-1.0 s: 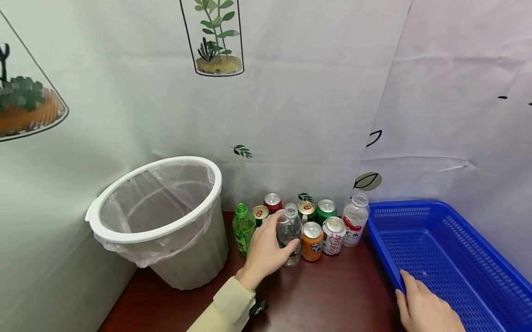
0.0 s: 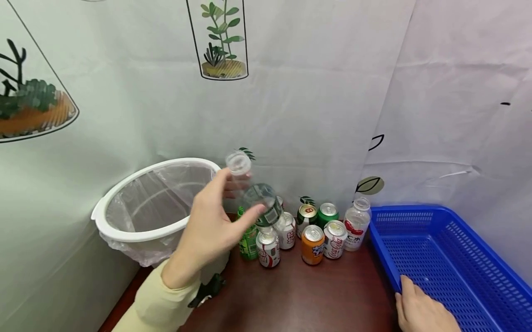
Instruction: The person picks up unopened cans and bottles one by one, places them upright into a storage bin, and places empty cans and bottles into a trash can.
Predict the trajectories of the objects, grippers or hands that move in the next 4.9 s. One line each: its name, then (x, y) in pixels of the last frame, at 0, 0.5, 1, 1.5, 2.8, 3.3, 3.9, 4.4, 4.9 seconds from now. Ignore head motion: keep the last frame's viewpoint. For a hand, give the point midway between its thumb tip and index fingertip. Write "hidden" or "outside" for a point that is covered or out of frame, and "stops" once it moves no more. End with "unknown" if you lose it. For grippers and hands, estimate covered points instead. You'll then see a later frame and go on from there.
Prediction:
clear plastic bottle with dark green label: (258, 196) (198, 161) (150, 155) (150, 178) (155, 204) hidden hidden hidden hidden
left hand: (253, 192) (183, 150) (132, 148) (135, 172) (148, 198) (143, 190) (147, 193) (162, 199) (181, 206)

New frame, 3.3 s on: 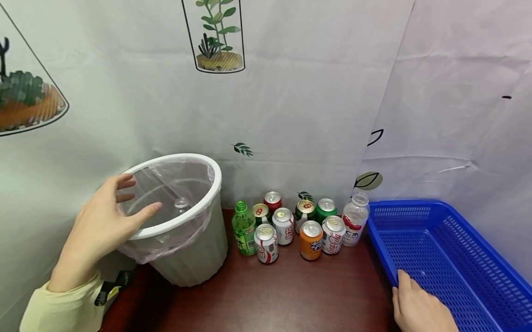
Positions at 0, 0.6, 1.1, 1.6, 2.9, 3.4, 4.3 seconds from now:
left hand: (138, 188) (142, 190) (158, 197) (176, 205) (240, 221) (237, 216) (240, 217)

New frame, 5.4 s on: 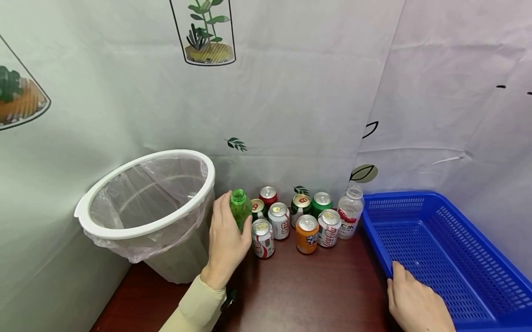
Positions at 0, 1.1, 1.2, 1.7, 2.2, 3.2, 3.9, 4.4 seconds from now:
green plastic bottle: (241, 212) (224, 182) (216, 179) (180, 169) (148, 167) (141, 193) (143, 198) hidden
left hand: (235, 205) (214, 176) (205, 173) (164, 163) (128, 161) (121, 184) (131, 192) (129, 189)

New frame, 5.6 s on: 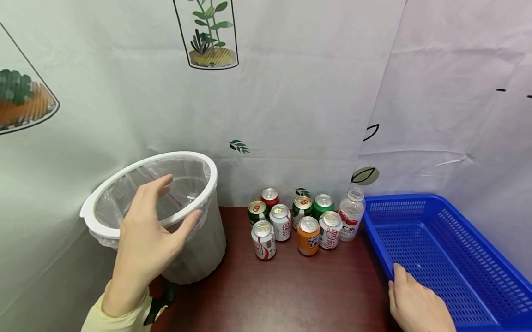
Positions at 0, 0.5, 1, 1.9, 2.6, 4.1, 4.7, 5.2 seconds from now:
clear bottle with red and white label: (352, 215) (352, 215) (352, 215) (352, 215) (353, 214) (359, 225) (347, 222) (311, 202)
left hand: (178, 196) (219, 198) (287, 206) (341, 201) (352, 202) (362, 226) (346, 220) (305, 199)

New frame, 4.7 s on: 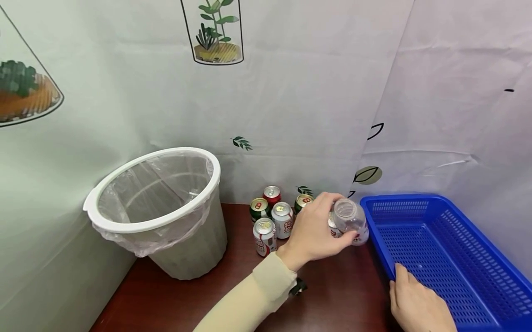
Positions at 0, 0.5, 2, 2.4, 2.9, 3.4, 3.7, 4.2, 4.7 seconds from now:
clear bottle with red and white label: (350, 221) (315, 200) (153, 167) (150, 177) (145, 185) (147, 190) (145, 191) hidden hidden
left hand: (349, 219) (309, 197) (131, 163) (126, 170) (127, 175) (131, 180) (130, 181) (123, 176) (131, 179)

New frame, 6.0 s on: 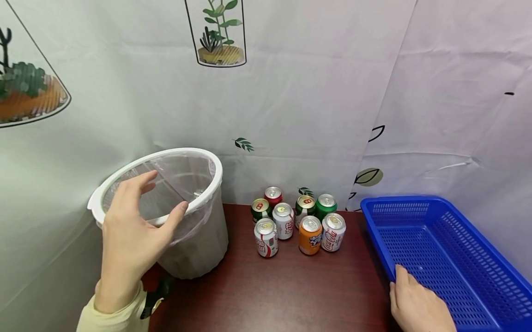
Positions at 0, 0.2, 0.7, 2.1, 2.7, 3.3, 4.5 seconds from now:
blue plastic basket: (440, 265) (440, 265) (440, 265) (440, 266) (428, 260) (412, 257) (409, 258)
left hand: (163, 190) (168, 192) (186, 198) (256, 226) (259, 228) (263, 230) (265, 231)
right hand: (395, 280) (395, 280) (395, 279) (395, 279) (385, 275) (365, 270) (403, 268)

